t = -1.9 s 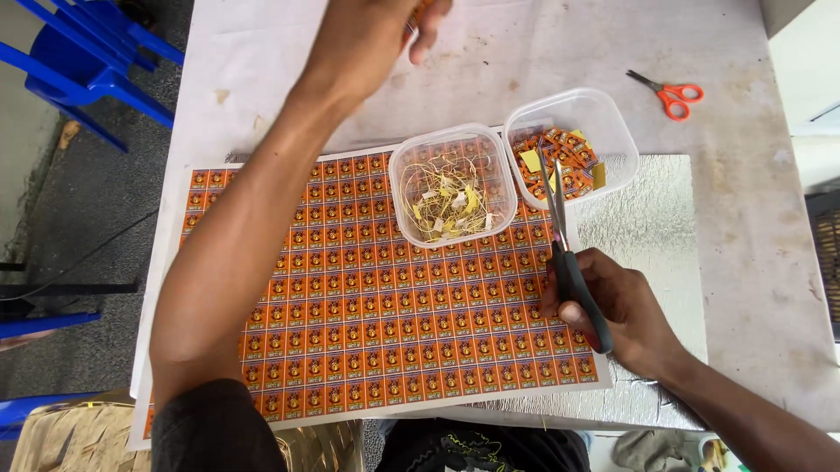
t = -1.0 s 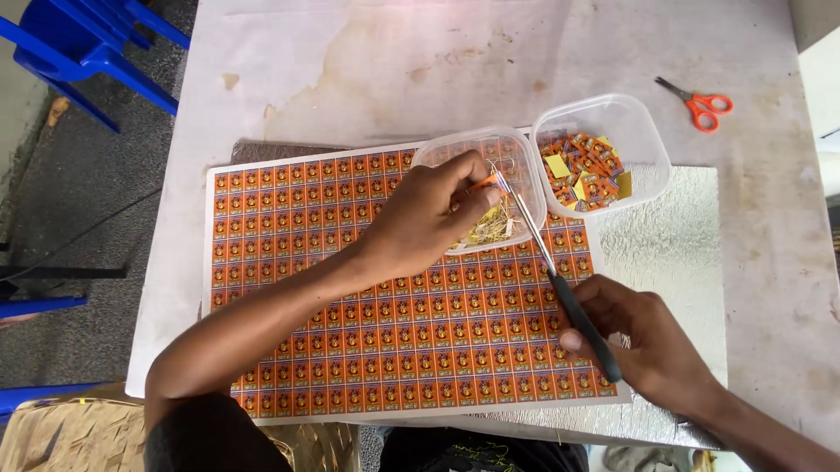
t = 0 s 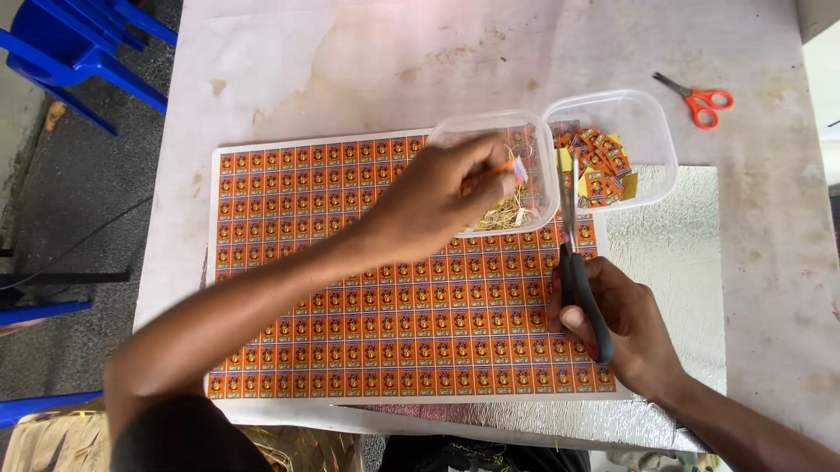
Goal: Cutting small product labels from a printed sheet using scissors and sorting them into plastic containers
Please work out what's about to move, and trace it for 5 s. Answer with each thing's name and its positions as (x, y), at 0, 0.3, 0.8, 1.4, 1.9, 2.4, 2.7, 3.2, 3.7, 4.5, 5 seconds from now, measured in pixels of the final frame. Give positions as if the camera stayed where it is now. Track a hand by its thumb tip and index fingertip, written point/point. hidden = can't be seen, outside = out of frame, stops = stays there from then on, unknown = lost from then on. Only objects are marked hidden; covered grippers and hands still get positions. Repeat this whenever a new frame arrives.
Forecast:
large black-handled scissors: (571, 246) (559, 258) (553, 265) (550, 260) (547, 260) stops
strip of orange printed labels: (503, 172) (491, 187) (493, 192) (495, 195) (494, 194) (495, 195) (494, 194) (495, 194) (491, 203) (496, 206) (498, 208)
left hand: (511, 186)/(489, 200) (510, 193)/(491, 206) (512, 196)/(491, 206) (520, 197)/(508, 206) (517, 194)/(504, 207) (519, 196)/(508, 207) (517, 195)/(507, 205) (517, 197)/(509, 206) (518, 195)/(507, 214) (520, 200)/(506, 220) (521, 202)/(509, 222)
right hand: (565, 313)/(565, 299) (563, 326)/(566, 309) (558, 333)/(567, 317) (553, 327)/(560, 318) (551, 329)/(557, 318) (550, 328)/(558, 319) (551, 327)/(557, 318) (550, 329)/(558, 320) stops

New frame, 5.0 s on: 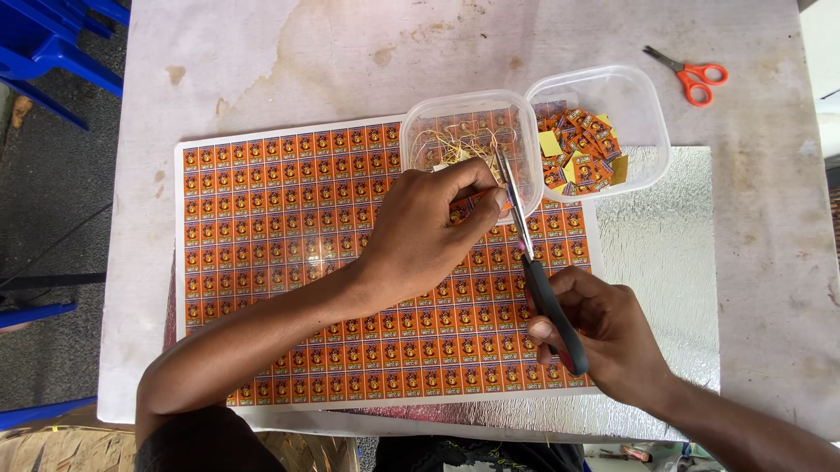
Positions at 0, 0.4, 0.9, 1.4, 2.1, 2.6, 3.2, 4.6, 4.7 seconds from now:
large black-handled scissors: (528, 253) (526, 251) (529, 249) (540, 248) (530, 268) (676, 180) (676, 153) (540, 254) (533, 259)
strip of orange printed labels: (476, 201) (477, 203) (471, 195) (442, 135) (414, 124) (505, 190) hidden (499, 191) (498, 189)
clear plastic container of paper trimmings: (470, 156) (470, 156) (470, 156) (470, 156) (470, 156) (472, 160) (424, 160) (389, 175) (389, 175)
clear plastic container of cut labels: (597, 132) (597, 132) (597, 132) (597, 132) (597, 132) (597, 132) (586, 130) (532, 196) (532, 196)
left hand: (501, 194)/(489, 216) (505, 197)/(492, 222) (500, 190)/(486, 215) (466, 139)/(456, 155) (449, 135)/(448, 126) (498, 202)/(473, 213) (401, 251)/(434, 237) (494, 203)/(477, 211) (493, 200)/(477, 209)
right hand: (531, 328)/(543, 317) (531, 327)/(540, 315) (532, 326)/(545, 315) (613, 304)/(534, 326) (601, 353)/(526, 340) (638, 254)/(631, 245) (619, 236)/(643, 191) (544, 328)/(555, 312) (541, 335)/(546, 312)

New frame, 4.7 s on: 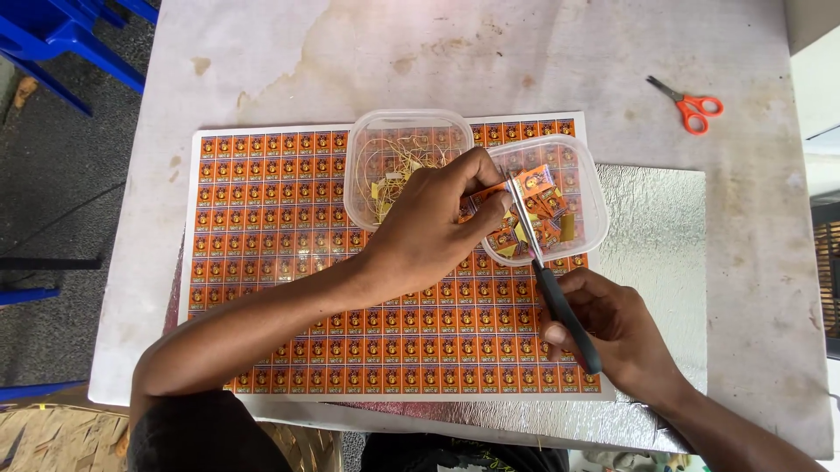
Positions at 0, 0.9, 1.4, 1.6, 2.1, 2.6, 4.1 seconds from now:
strip of orange printed labels: (513, 189) (515, 195) (516, 195) (515, 195) (514, 194) (514, 193) (502, 205)

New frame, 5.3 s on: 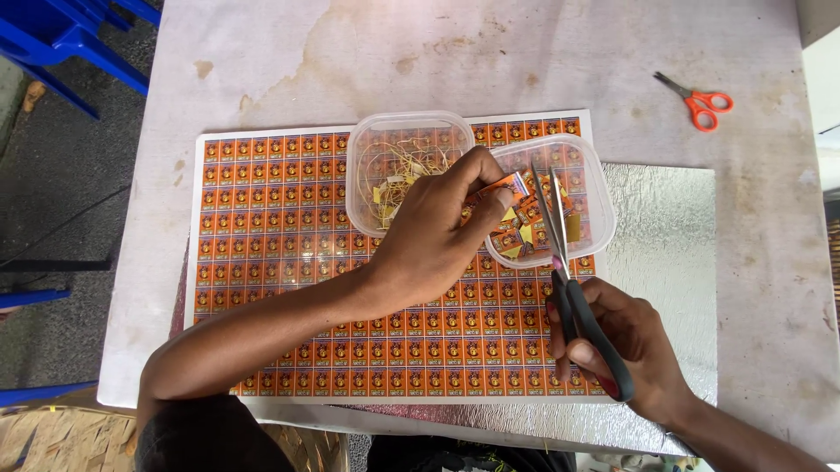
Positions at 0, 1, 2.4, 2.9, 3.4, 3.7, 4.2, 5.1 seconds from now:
large black-handled scissors: (560, 266) (519, 264) (461, 267) (473, 249) (474, 253) (481, 260) (478, 255) (476, 246)
strip of orange printed labels: (503, 189) (436, 161) hidden (392, 166) (384, 183) (369, 139) (408, 167) (412, 185)
left hand: (512, 192)/(491, 205) (444, 166)/(430, 172) unknown
right hand: (571, 352)/(555, 321) (522, 334)/(515, 317) (460, 341)/(464, 303) (465, 327)/(476, 307) (473, 325)/(486, 314) (483, 335)/(486, 302) (469, 322)/(482, 306) (476, 320)/(489, 310)

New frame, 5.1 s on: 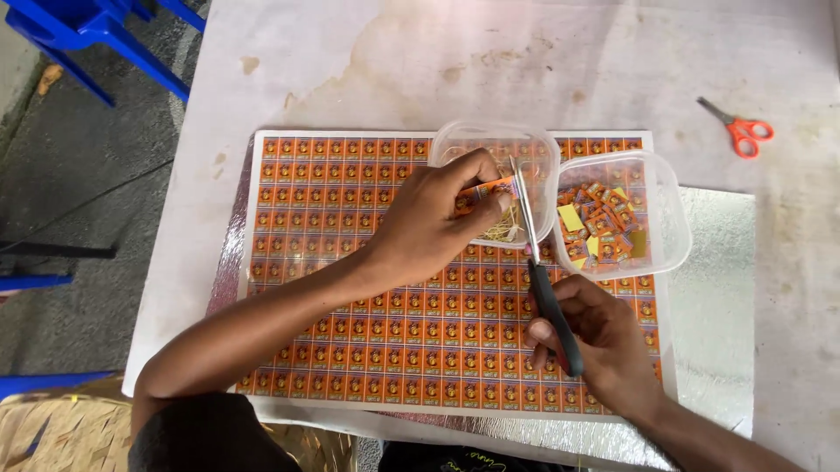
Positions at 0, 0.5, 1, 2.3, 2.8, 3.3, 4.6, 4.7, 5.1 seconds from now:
strip of orange printed labels: (488, 190) (489, 192) (481, 194) (484, 196) (485, 195) (488, 200) (490, 205) (488, 202) (473, 153)
left hand: (514, 196)/(495, 202) (506, 195)/(495, 202) (505, 192)/(490, 199) (506, 195)/(492, 205) (507, 196)/(491, 206) (512, 201)/(496, 209) (515, 203)/(497, 212) (513, 197)/(494, 209) (488, 158)/(470, 178)
right hand: (533, 329)/(543, 320) (537, 332)/(544, 324) (531, 335)/(541, 329) (527, 336)/(538, 331) (526, 337)/(536, 330) (524, 338)/(536, 332) (521, 327)/(536, 326) (526, 325)/(537, 322) (557, 329)/(531, 312)

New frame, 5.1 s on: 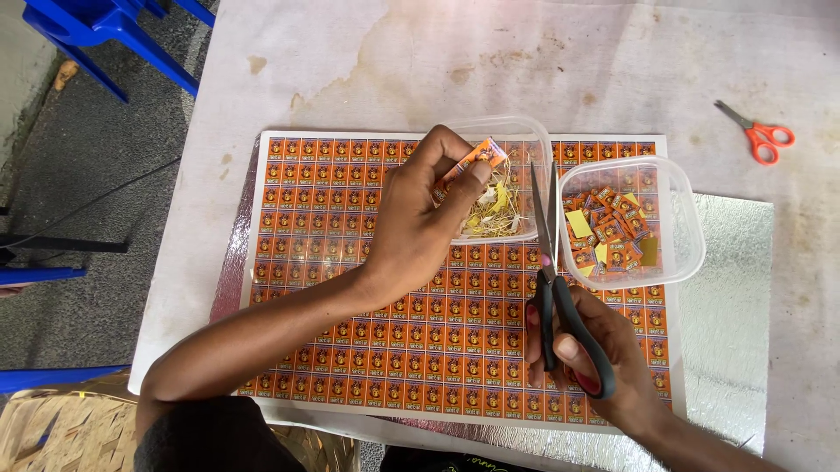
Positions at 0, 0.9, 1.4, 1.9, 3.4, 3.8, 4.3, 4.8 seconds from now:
large black-handled scissors: (547, 264) (554, 261) (597, 284) (613, 307) (629, 323) (618, 321) stops
strip of orange printed labels: (472, 163) (517, 196) (551, 216) (599, 256) (653, 261) (639, 257) stops
left hand: (488, 167)/(469, 188) (514, 201)/(494, 214) (532, 229)/(523, 233) (585, 263)/(573, 264) (638, 275)/(623, 267) (631, 267)/(608, 264) (631, 266)/(603, 267) (626, 262)/(598, 269)
right hand: (559, 342)/(533, 323) (549, 339)/(560, 333) (598, 366)/(600, 341) (605, 383)/(604, 369) (620, 403)/(615, 380) (611, 401)/(608, 382) stops

